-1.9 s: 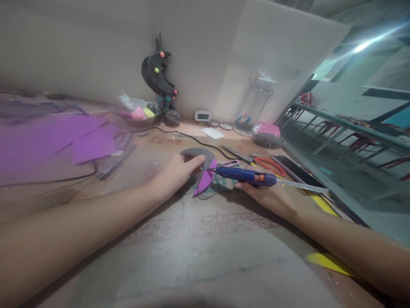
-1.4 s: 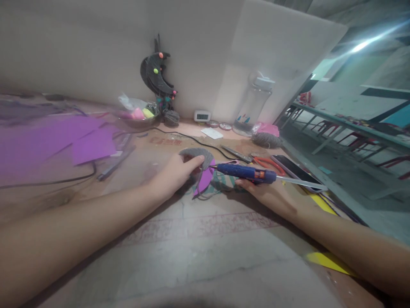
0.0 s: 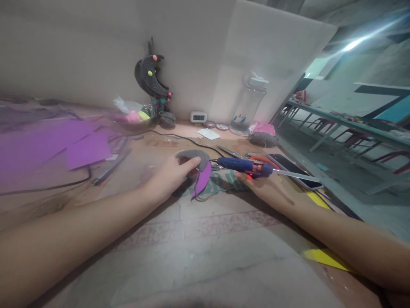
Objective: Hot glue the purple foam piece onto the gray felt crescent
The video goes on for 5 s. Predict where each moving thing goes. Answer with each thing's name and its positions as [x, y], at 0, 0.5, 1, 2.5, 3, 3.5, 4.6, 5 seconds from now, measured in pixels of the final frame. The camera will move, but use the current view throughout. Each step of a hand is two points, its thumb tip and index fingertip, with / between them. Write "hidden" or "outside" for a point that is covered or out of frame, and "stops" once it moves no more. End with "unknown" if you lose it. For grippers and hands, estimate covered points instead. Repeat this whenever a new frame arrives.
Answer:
blue hot glue gun: [245, 167] [248, 162] [248, 135] [222, 127] stops
gray yarn strand: [204, 199] [204, 199] [204, 199] [204, 199] [204, 199] [204, 199] [212, 172] [215, 167]
right hand: [237, 173]/[240, 168] [237, 167]/[242, 177] [240, 141]/[240, 141] unknown

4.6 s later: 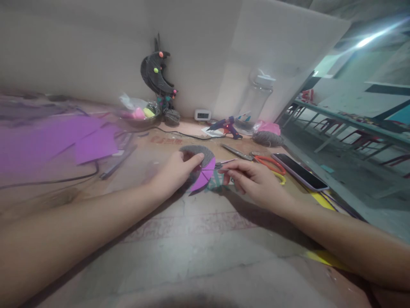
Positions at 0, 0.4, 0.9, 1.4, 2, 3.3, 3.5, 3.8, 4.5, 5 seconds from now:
gray and purple crescent: [206, 165] [207, 165] [208, 167] [210, 170] [212, 174] stops
gray yarn strand: [217, 169] [219, 165] [219, 172] [221, 168] [222, 168] [227, 161] [230, 163] [222, 168] stops
left hand: [205, 155]/[203, 164] [205, 156]/[204, 164] [207, 157]/[204, 167] [209, 163]/[207, 170] [212, 168]/[210, 173] [212, 165]/[208, 172] [211, 162]/[207, 170] [213, 161]/[207, 170] [211, 161]/[206, 172] [210, 162]/[206, 172]
right hand: [229, 171]/[220, 174] [228, 165]/[224, 154] [222, 171]/[220, 159] [222, 172]/[220, 169] [224, 169]/[222, 169] [232, 158]/[224, 156] [231, 160]/[232, 170] [219, 171]/[220, 177] [221, 168]/[223, 174] [222, 166]/[225, 175]

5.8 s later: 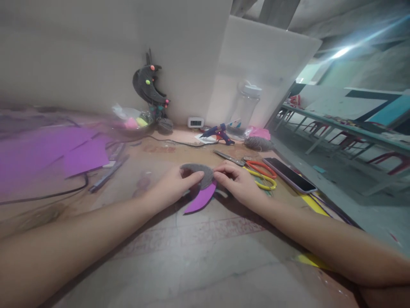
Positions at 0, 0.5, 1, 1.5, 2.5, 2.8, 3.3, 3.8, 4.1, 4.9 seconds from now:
gray and purple crescent: [205, 182] [204, 180] [203, 182] [201, 178] [200, 177] [200, 178] [197, 175] stops
gray yarn strand: [215, 174] [218, 170] [214, 173] [228, 161] [214, 173] [216, 171] [214, 172] [212, 173] [213, 176] [249, 184]
left hand: [204, 175]/[199, 185] [201, 167]/[195, 184] [205, 172]/[198, 184] [200, 166]/[193, 182] [200, 165]/[194, 179] [200, 165]/[195, 178] [196, 162]/[190, 177] stops
right hand: [214, 174]/[211, 178] [219, 167]/[214, 173] [215, 174]/[214, 181] [231, 155]/[233, 153] [215, 175]/[215, 179] [218, 171]/[214, 171] [220, 172]/[213, 169] [218, 173]/[214, 170] [217, 174]/[212, 172] unknown

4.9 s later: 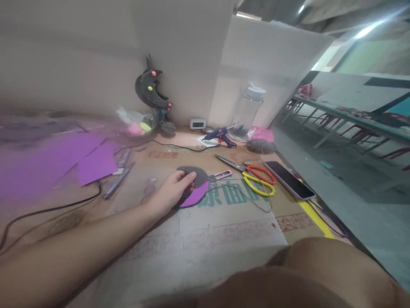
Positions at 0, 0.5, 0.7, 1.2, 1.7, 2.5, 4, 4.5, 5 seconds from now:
blue hot glue gun: [220, 136] [220, 136] [220, 136] [220, 136] [220, 136] [220, 135] [238, 180] stops
gray yarn strand: [247, 193] [220, 187] [210, 185] [215, 177] [208, 193] [229, 200] stops
left hand: [198, 173]/[193, 185] [197, 171]/[193, 184] [196, 170]/[191, 180] [198, 171]/[192, 182] [197, 170]/[190, 180] stops

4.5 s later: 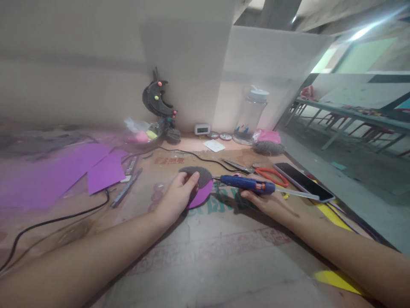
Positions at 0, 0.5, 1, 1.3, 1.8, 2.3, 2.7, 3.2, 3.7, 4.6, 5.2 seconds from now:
blue hot glue gun: [247, 184] [247, 184] [247, 183] [247, 183] [249, 184] [260, 157] [228, 129] [227, 133] [225, 139] stops
gray yarn strand: [242, 204] [242, 204] [242, 204] [242, 204] [242, 204] [242, 204] [242, 204] [242, 204] [219, 190] [222, 180] [225, 184]
left hand: [200, 172]/[196, 184] [201, 172]/[196, 184] [201, 172]/[196, 184] [202, 171]/[196, 184] [200, 172]/[196, 184] [201, 172]/[197, 184] [202, 171]/[197, 183] [201, 172]/[197, 185] [203, 173]/[198, 183] [206, 177]/[201, 190] [204, 175]/[199, 188]
right hand: [240, 190]/[239, 186] [238, 190]/[235, 185] [239, 190]/[235, 185] [239, 189]/[237, 186] [240, 189]/[235, 184] [254, 162]/[251, 172] [228, 134]/[230, 134] unknown

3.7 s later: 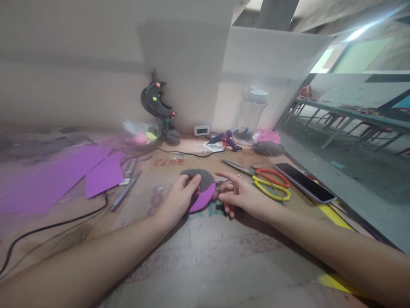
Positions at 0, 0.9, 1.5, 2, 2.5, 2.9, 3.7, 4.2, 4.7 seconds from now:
gray yarn strand: [219, 192] [223, 181] [225, 185] [223, 186] [223, 183] [229, 176] [221, 185] [223, 186] [225, 188]
left hand: [203, 174]/[198, 185] [207, 179]/[201, 192] [204, 176]/[199, 189] [206, 179]/[201, 191] [208, 181]/[203, 193] [206, 179]/[200, 191] [204, 177]/[195, 188] [205, 178]/[199, 188] [206, 178]/[200, 189]
right hand: [218, 196]/[215, 174] [224, 182]/[225, 185] [229, 189]/[230, 187] [223, 188]/[222, 188] [224, 185]/[225, 188] [232, 174]/[229, 172] [232, 182]/[223, 176] [234, 175]/[228, 169] [227, 189]/[224, 181]

